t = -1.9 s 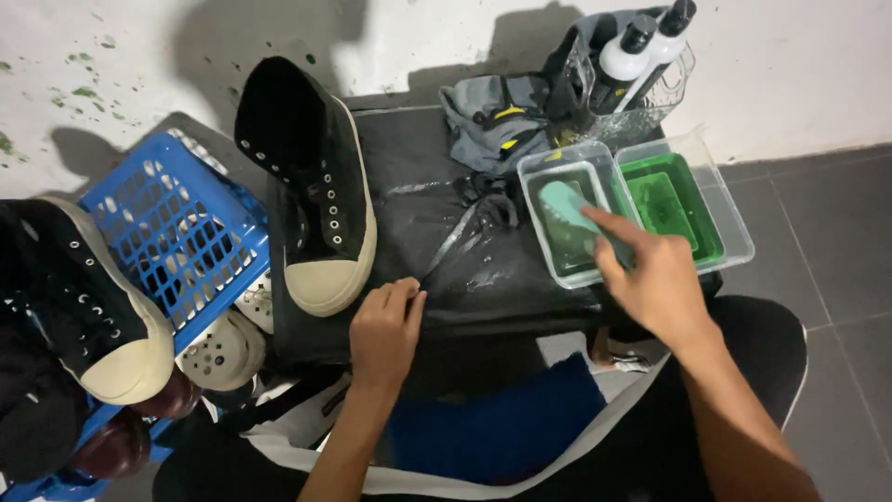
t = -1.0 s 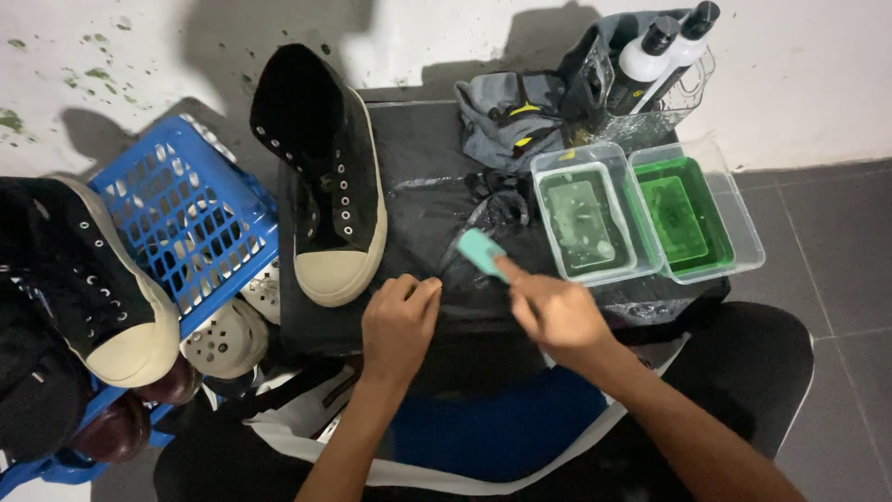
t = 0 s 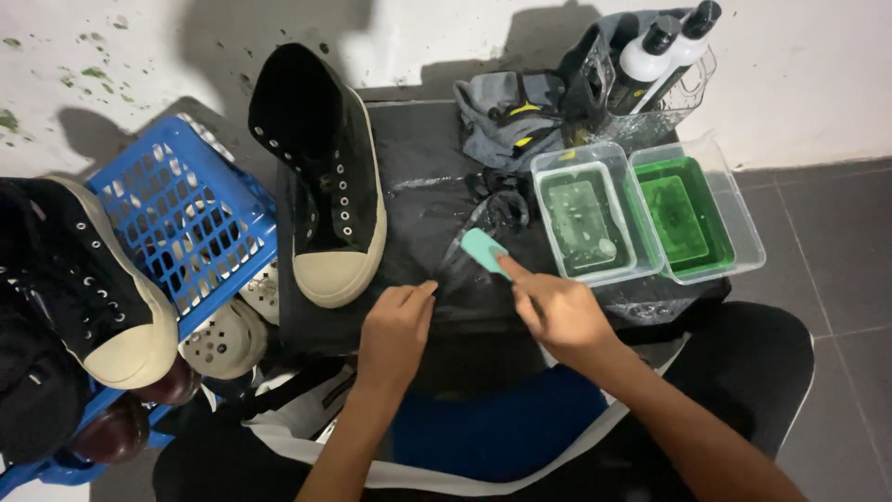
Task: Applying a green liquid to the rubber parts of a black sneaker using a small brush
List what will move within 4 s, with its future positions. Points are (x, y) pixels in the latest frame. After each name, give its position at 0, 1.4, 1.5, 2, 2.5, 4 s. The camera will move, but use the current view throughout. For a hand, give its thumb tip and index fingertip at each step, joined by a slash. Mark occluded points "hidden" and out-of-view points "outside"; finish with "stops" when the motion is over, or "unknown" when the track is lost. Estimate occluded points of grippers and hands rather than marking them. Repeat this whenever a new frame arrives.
mint green brush: (491, 257) (457, 291) (468, 275) (461, 289) (472, 271) (464, 286)
right hand: (501, 290)/(506, 297) (478, 316)/(492, 330) (490, 302)/(505, 313) (478, 313)/(493, 326) (495, 298)/(503, 307) (486, 313)/(491, 316)

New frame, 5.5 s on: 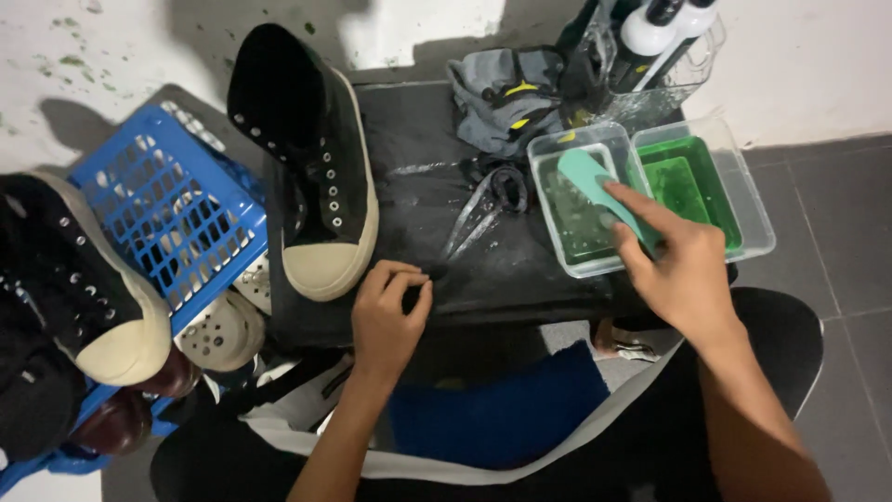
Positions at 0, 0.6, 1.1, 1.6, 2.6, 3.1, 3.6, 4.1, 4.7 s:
mint green brush: (596, 188) (477, 265) (465, 274) (463, 275) (477, 252) (458, 268) (487, 241) (495, 243) (483, 258)
left hand: (425, 280)/(424, 284) (424, 280)/(424, 283) (426, 283)/(426, 285) (426, 283)/(426, 286) (426, 288)/(421, 293) (426, 284)/(420, 292) (433, 285)/(418, 283) (427, 283)/(422, 294) (436, 283)/(428, 305)
right hand: (616, 226)/(609, 190) (497, 301)/(493, 292) (501, 303)/(478, 287) (500, 308)/(476, 291) (506, 285)/(507, 294) (496, 297)/(467, 276) (525, 279)/(500, 246) (531, 282)/(504, 246) (518, 293)/(500, 270)

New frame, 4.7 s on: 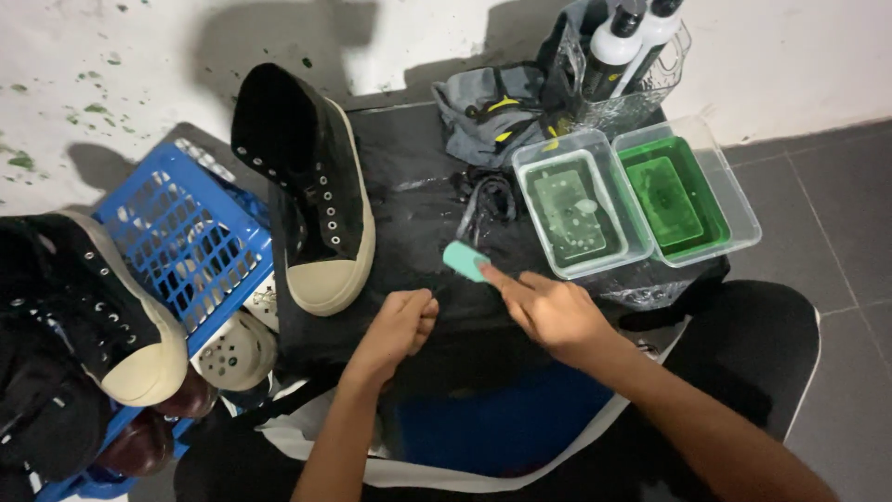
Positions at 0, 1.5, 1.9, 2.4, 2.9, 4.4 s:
mint green brush: (472, 265) (577, 182) (542, 212) (478, 260) (460, 272) (443, 283)
left hand: (432, 292)/(424, 313) (433, 288)/(423, 289) (493, 262)/(455, 219) (442, 287)/(433, 281) (408, 319)/(409, 297) (415, 303)/(405, 300)
right hand: (507, 297)/(490, 276) (609, 231)/(595, 197) (570, 252)/(551, 222) (508, 302)/(483, 268) (491, 306)/(475, 270) (475, 307)/(470, 311)

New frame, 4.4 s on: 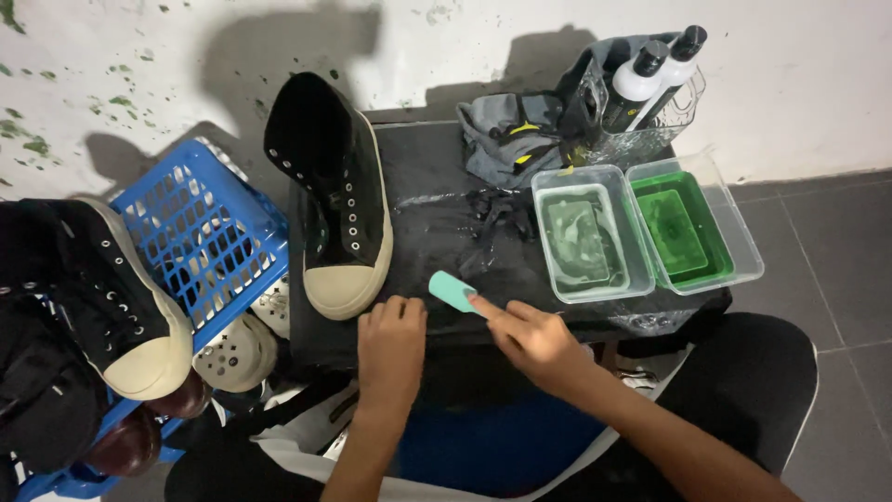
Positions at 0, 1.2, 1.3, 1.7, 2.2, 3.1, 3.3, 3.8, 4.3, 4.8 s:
mint green brush: (459, 296) (482, 272) (485, 266) (487, 263) (476, 270) (470, 273) (481, 264) (489, 263) (486, 223) (483, 226)
left hand: (424, 315)/(415, 311) (443, 280)/(434, 279) (440, 281)/(432, 279) (431, 284)/(441, 283) (428, 298)/(426, 291) (443, 280)/(430, 275) stops
right hand: (490, 321)/(483, 325) (509, 306)/(490, 273) (513, 303)/(494, 270) (512, 302)/(495, 270) (507, 305)/(489, 277) (501, 308)/(480, 277) (507, 301)/(490, 271) (514, 301)/(498, 269) (500, 268)/(495, 229) (499, 272)/(493, 233)

